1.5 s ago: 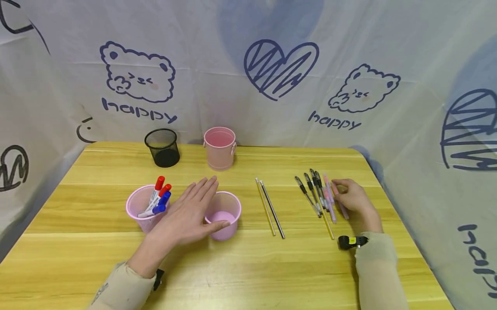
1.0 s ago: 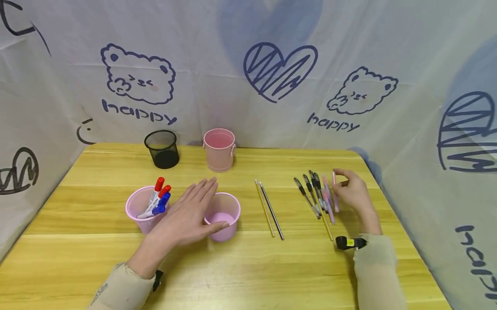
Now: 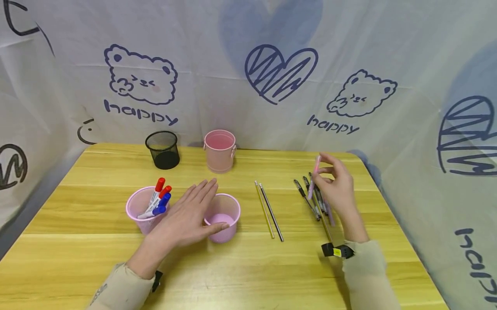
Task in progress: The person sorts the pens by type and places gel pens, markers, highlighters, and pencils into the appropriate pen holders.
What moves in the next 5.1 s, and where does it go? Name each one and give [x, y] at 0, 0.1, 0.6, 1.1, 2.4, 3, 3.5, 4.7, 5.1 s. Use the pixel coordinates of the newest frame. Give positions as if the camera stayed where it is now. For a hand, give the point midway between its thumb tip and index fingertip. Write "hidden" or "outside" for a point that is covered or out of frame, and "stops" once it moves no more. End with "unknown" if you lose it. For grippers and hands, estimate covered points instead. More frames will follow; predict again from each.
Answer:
pink highlighter: [314, 177] [311, 177] [290, 181] [271, 187] [238, 206] [229, 215] [230, 218] [226, 222] [226, 222]
right hand: [311, 163] [308, 163] [288, 168] [274, 175] [244, 198] [235, 207] [236, 207] [296, 166] [318, 163]

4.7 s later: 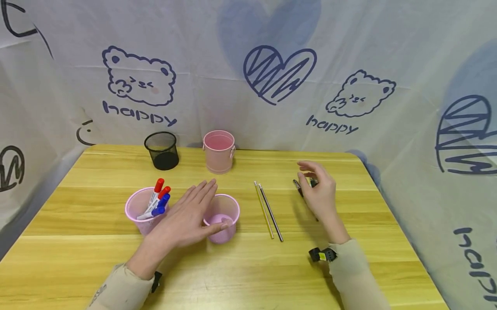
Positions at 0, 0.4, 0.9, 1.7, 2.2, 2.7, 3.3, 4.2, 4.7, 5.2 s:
pink highlighter: [326, 194] [326, 194] [326, 194] [326, 194] [326, 192] [327, 191] [326, 182] [295, 184] [275, 186] [254, 194]
right hand: [294, 167] [317, 164] [325, 166] [318, 175] [316, 178] [315, 173] [319, 165] [292, 166] [274, 171] [255, 179]

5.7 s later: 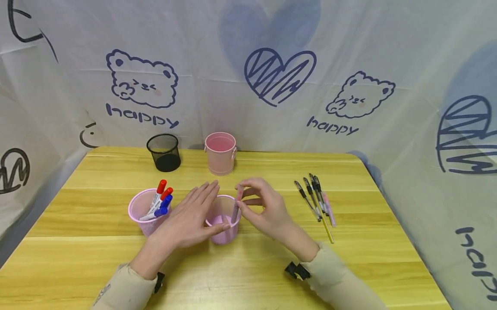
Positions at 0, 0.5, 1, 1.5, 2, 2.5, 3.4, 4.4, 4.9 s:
pink highlighter: [236, 207] [232, 217] [230, 221] stops
right hand: [238, 193] [230, 208] [230, 213] [237, 208] [258, 190] [287, 180] [315, 179] [319, 188] [318, 190]

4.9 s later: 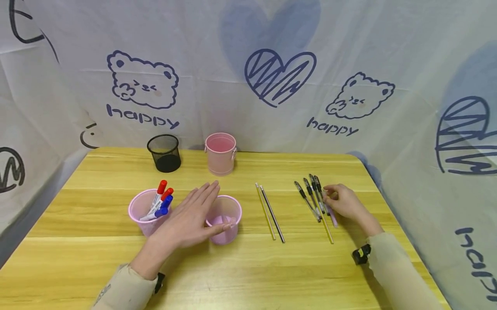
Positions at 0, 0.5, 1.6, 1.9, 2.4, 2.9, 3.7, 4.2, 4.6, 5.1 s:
pink highlighter: [331, 211] [332, 212] [325, 202] [319, 199] [303, 197] [288, 197] [259, 190] [242, 202] [237, 211] [233, 219]
right hand: [318, 190] [317, 192] [315, 180] [308, 177] [294, 177] [280, 180] [262, 181] [247, 194] [240, 203] [236, 210]

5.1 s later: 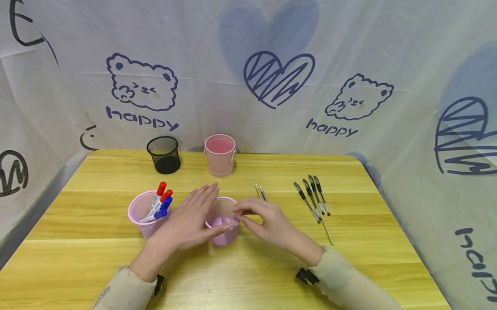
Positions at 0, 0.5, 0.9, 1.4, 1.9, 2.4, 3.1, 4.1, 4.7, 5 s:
dark striped pencil: [263, 194] [263, 194] [263, 194] [263, 194] [263, 194] [263, 194] [263, 194] [275, 211] [277, 213] [275, 206]
right hand: [235, 211] [234, 217] [239, 214] [257, 196] [272, 181] [275, 177] [267, 185] [261, 190] [261, 192] [261, 181]

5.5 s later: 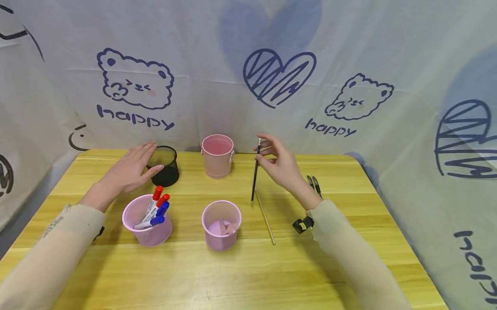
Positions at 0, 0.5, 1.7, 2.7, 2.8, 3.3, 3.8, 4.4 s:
dark striped pencil: [256, 170] [226, 145] [172, 156] stops
right hand: [255, 147] [232, 125] [185, 142] [188, 148] [191, 147] [212, 144] [237, 155] [249, 175]

